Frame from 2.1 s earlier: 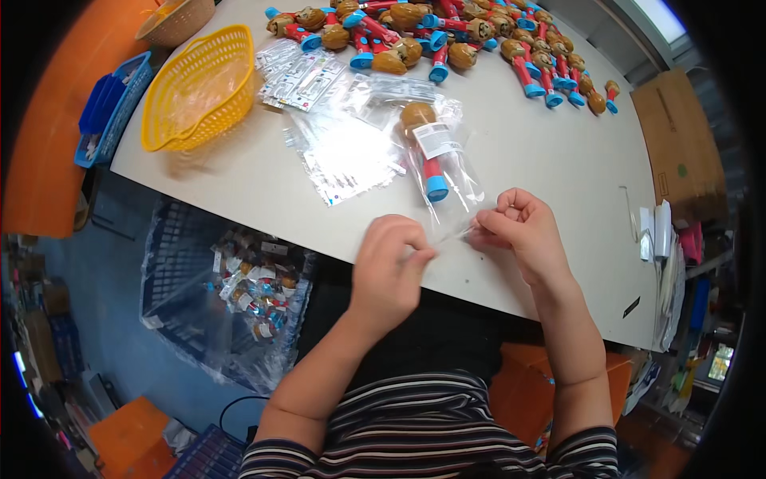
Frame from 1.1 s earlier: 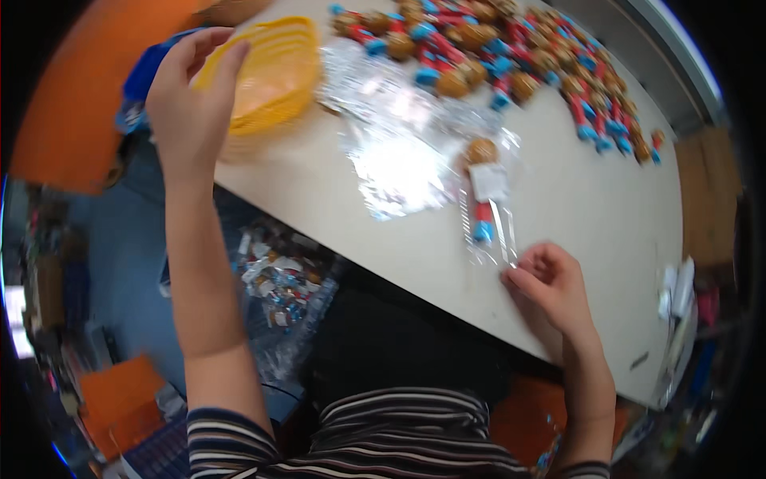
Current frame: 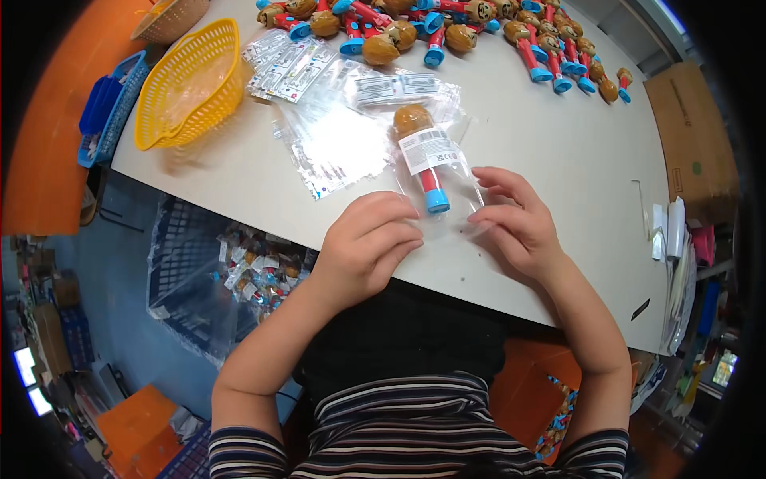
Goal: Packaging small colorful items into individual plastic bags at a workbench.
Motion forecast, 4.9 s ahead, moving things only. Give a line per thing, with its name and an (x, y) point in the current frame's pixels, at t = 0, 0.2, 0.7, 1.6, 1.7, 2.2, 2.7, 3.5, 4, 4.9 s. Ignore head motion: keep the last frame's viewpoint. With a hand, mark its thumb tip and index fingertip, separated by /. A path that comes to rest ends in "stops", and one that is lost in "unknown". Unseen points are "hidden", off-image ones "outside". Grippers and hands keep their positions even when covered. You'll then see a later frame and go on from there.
red toy with brown head and blue base: (424, 159) (424, 167) (415, 172) (410, 179) (410, 178) (410, 182) (227, 275) hidden hidden hidden
clear plastic bag with label: (424, 153) (421, 158) (414, 161) (409, 169) (408, 168) (407, 171) (218, 265) hidden hidden hidden
left hand: (411, 244)/(414, 233) (410, 238)/(408, 232) (404, 227)/(399, 238) (394, 226)/(389, 227) (393, 224)/(387, 227) (431, 211)/(372, 166) (252, 287)/(208, 283) (407, 144)/(393, 127) (407, 147)/(409, 136) (384, 164)/(387, 154)
right hand: (482, 228)/(476, 221) (486, 220)/(479, 227) (464, 210)/(470, 227) (461, 217)/(461, 209) (461, 218)/(461, 210) (460, 229)/(456, 208) (473, 224)/(467, 214) (472, 220)/(465, 221) (441, 149)/(436, 133) (459, 99)/(471, 96)

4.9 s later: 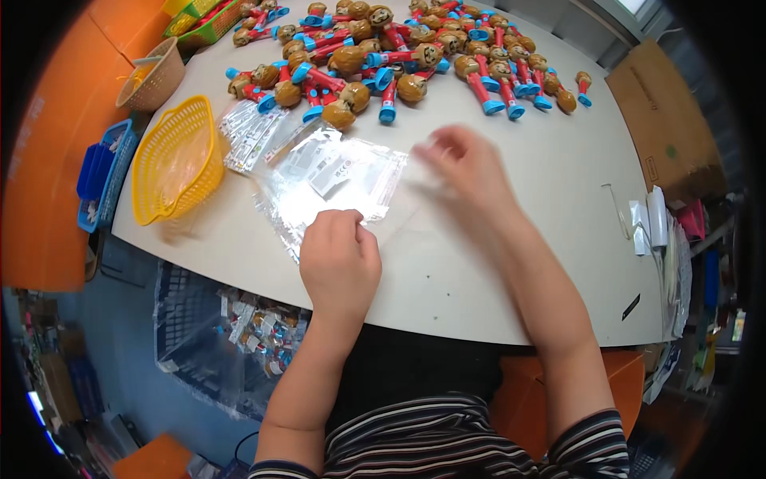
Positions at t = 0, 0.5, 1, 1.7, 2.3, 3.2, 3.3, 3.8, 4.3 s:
red toy with brown head and blue base: (478, 85) (457, 178) (456, 219) (452, 215) (417, 221) (377, 244) (374, 248) (363, 258) (379, 200)
clear plastic bag with label: (329, 177) (342, 171) (342, 173) (382, 170) (365, 197) (352, 243) (358, 246) (362, 257) (375, 193)
left hand: (357, 224)/(358, 215) (397, 224)/(392, 223) (403, 206)/(395, 205) (443, 212)/(439, 205) (445, 243)/(440, 237) (426, 273)/(423, 263) (431, 278)/(428, 269) (431, 304)/(430, 289) (431, 274)/(418, 242)
right hand: (419, 151)/(432, 144) (500, 173)/(477, 180) (486, 244)/(482, 222) (480, 218)/(463, 215) (454, 264)/(438, 233) (442, 264)/(445, 239) (440, 261)/(443, 230) (423, 279)/(418, 254) (443, 246)/(438, 225)

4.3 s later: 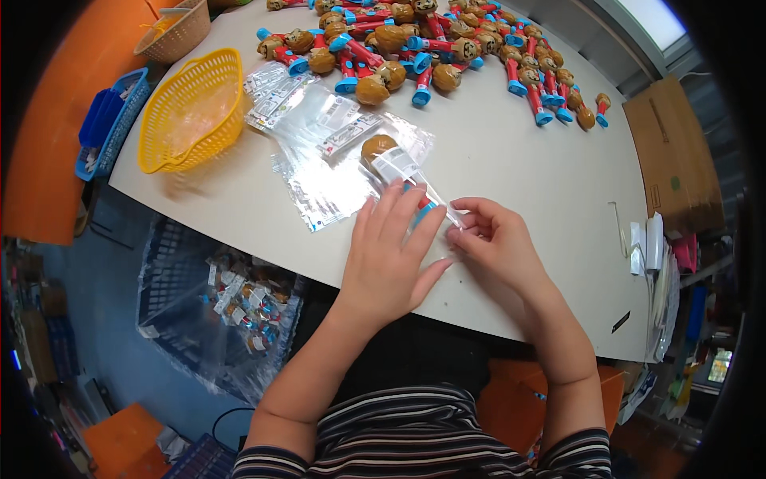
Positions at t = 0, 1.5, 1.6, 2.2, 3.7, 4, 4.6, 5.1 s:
red toy with brown head and blue base: (401, 177) (412, 191) (413, 190) (402, 187) (387, 190) (387, 187) (392, 192) (406, 190)
clear plastic bag with label: (395, 171) (403, 186) (404, 185) (399, 178) (388, 184) (390, 184) (396, 188) (409, 187)
thin adhesive backing strip: hidden hidden hidden hidden hidden hidden (276, 293) (157, 220)
left hand: (443, 258)/(436, 224) (374, 192)/(307, 166) (371, 189)/(300, 168) (407, 201)/(340, 147) (448, 255)/(449, 244) (442, 262)/(445, 255) (245, 296)/(250, 303) (147, 222)/(154, 218)
right hand: (455, 233)/(451, 212) (443, 243)/(440, 215) (444, 244)/(441, 216) (429, 241)/(431, 214) (459, 238)/(451, 245) (460, 234)/(452, 243) (463, 228)/(455, 240) (470, 226)/(465, 240)

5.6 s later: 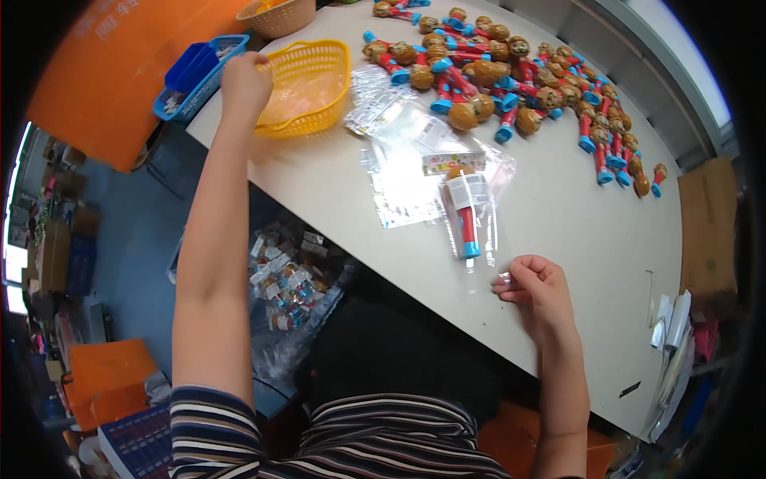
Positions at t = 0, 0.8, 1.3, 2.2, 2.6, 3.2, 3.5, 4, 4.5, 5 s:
red toy with brown head and blue base: (464, 212) (469, 213) (471, 218) (473, 228) (475, 218) (487, 242) (423, 261) (279, 279) hidden hidden
clear plastic bag with label: (469, 213) (470, 211) (473, 214) (476, 220) (475, 211) (488, 230) (422, 250) (277, 270) hidden hidden
clear plastic bag with label: hidden hidden hidden hidden hidden hidden hidden (434, 146) (426, 178) (430, 187)
left hand: (274, 77)/(269, 69) (462, 283)/(472, 268) (441, 281)/(450, 272) (450, 271)/(443, 272) (474, 257)/(446, 214) (491, 278)/(437, 211) (438, 302)/(382, 232) (278, 289)/(252, 280) (464, 221)/(463, 211) (469, 241)/(478, 228)
right hand: (516, 261)/(510, 271) (506, 276)/(504, 262) (507, 282)/(505, 270) (504, 273)/(508, 281) (511, 256)/(518, 238) (505, 282)/(511, 251) (451, 301)/(452, 267) (505, 194)/(513, 169) (491, 232)/(492, 223) (533, 208)/(497, 244)

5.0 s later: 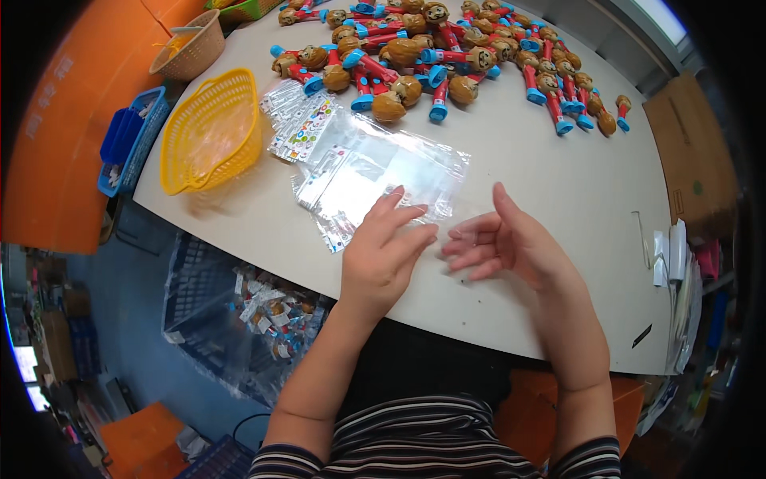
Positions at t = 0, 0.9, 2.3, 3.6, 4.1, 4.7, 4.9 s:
red toy with brown head and blue base: (554, 105) (554, 105) (475, 243) (460, 247) (457, 239) (451, 244) (455, 231)
clear plastic bag with label: (369, 198) (359, 175) (364, 192) (397, 173) (394, 159) (421, 159) (419, 163)
left hand: (427, 243)/(431, 228) (387, 209)/(376, 188) (417, 220)/(413, 215) (448, 210)/(445, 200) (403, 206)/(407, 194) (437, 223)/(442, 215) (428, 224)/(429, 215)
right hand: (489, 189)/(459, 235) (411, 214)/(400, 220) (516, 230)/(494, 238) (485, 256)/(465, 250) (490, 254)/(467, 259) (467, 260)/(454, 248) (484, 245)/(460, 242)

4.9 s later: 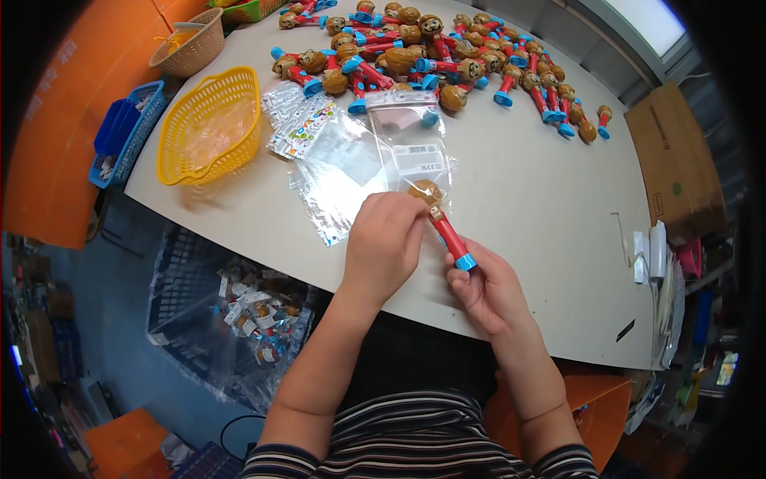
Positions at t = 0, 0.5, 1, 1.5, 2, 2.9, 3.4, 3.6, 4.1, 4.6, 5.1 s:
red toy with brown head and blue base: (444, 228) (435, 235) (420, 237) (415, 215) (390, 206) (389, 218) (386, 217) (397, 201) (399, 208) (403, 205) (405, 205)
clear plastic bag with label: (413, 162) (389, 185) (407, 198) (403, 197) (382, 200) (381, 209) (386, 209) (404, 193) (407, 199) stops
thin adhesive backing strip: hidden hidden hidden hidden hidden hidden (366, 285) (244, 267) (189, 98) hidden hidden
left hand: (419, 220)/(422, 210) (423, 241)/(422, 234) (433, 257)/(433, 251) (431, 263)/(433, 253) (419, 264)/(423, 255) (434, 287)/(433, 282) (338, 284)/(334, 286) (215, 278)/(224, 279) (190, 110)/(190, 114) (303, 249)/(300, 221) (383, 278)/(398, 269)
right hand: (472, 241)/(448, 239) (440, 280)/(452, 248) (448, 270)/(467, 247) (440, 273)/(448, 221) (438, 249)/(435, 224) (441, 265)/(437, 272) (442, 258)/(437, 269) (443, 256)/(441, 265) (444, 260)/(442, 267) (453, 264)/(452, 257) (451, 272)/(455, 266)

